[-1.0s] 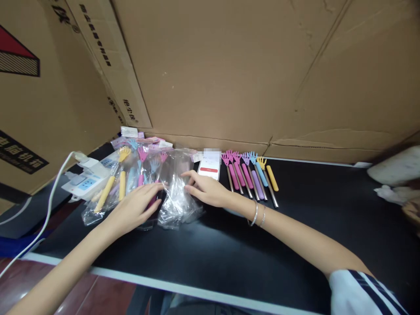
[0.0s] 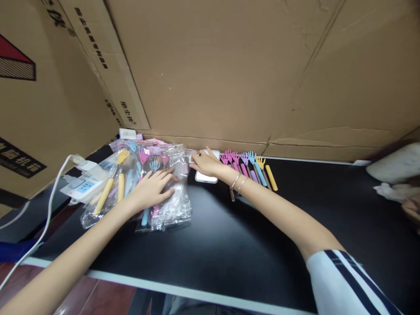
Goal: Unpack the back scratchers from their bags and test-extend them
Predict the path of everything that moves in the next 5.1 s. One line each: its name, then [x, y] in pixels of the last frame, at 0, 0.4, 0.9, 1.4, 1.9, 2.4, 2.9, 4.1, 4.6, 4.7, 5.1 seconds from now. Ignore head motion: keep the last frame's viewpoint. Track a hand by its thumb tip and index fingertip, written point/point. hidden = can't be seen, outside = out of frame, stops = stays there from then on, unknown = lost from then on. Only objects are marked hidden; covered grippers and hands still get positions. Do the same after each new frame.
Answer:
pink back scratcher with metal shaft: [164, 164] [164, 164] [164, 164] [154, 161] [212, 151] [214, 163] [207, 162] [230, 189] [201, 220] [199, 236] [181, 207]
pink handle grip: [156, 209] [156, 209] [156, 209] [159, 197] [243, 215] [260, 204] [274, 190] [282, 202] [281, 235] [285, 254] hidden
long clear plastic bag: hidden hidden [161, 186] [150, 182] [204, 177] [228, 185] [220, 171] [180, 226] stops
stack of empty clear plastic bags: [174, 191] [171, 191] [188, 194] stops
small white label card: hidden hidden hidden [153, 135] [207, 113] [196, 143] [172, 137] [173, 173] stops
left hand: [174, 189]/[175, 182] [173, 186]/[180, 177] [163, 177]/[149, 176] [146, 165]/[143, 172] [196, 159]/[191, 167] [224, 158]/[226, 157] [182, 138]/[198, 138] [228, 198]/[236, 185] [255, 230]/[240, 231] [255, 244]/[240, 247] [200, 207]/[195, 205]
right hand: [190, 164]/[192, 164] [198, 163]/[197, 160] [231, 187]/[231, 191] [249, 190]/[249, 194] [232, 203]/[222, 189] [248, 209]/[240, 197] [263, 192]/[258, 185] [293, 206]/[285, 200] [267, 235]/[271, 235] [284, 256]/[283, 253] unknown

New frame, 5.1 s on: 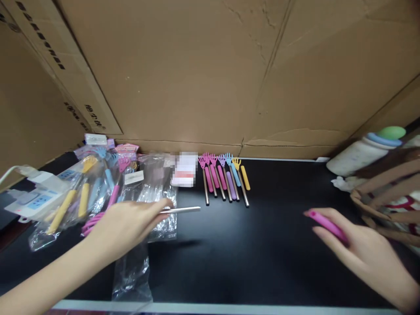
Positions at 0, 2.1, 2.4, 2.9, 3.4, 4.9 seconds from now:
pink back scratcher with metal shaft: [141, 214] [252, 177] stops
long clear plastic bag: [133, 249] [117, 244] [185, 227] [214, 217] [211, 197] [114, 249]
stack of empty clear plastic bags: [157, 191] [157, 191] [157, 191] [157, 191] [157, 191] [150, 205]
small white label card: [134, 178] hidden [162, 176] [167, 168] [172, 161] [199, 151]
left hand: [164, 212]/[162, 210] [113, 267]/[127, 260] [196, 257]/[207, 265] [171, 172]/[170, 158] [167, 149]/[171, 146] [167, 196]/[176, 188]

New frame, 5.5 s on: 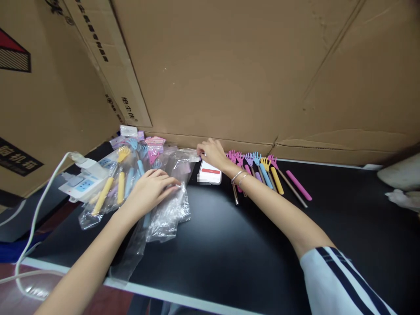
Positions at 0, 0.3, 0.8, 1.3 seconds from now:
left hand: [178, 188]/[178, 187] [174, 188]/[175, 187] [163, 181]/[164, 170] [176, 189]/[180, 176]
right hand: [202, 152]/[199, 155] [205, 155]/[202, 159] [193, 163]/[193, 162] [177, 162]/[177, 155]

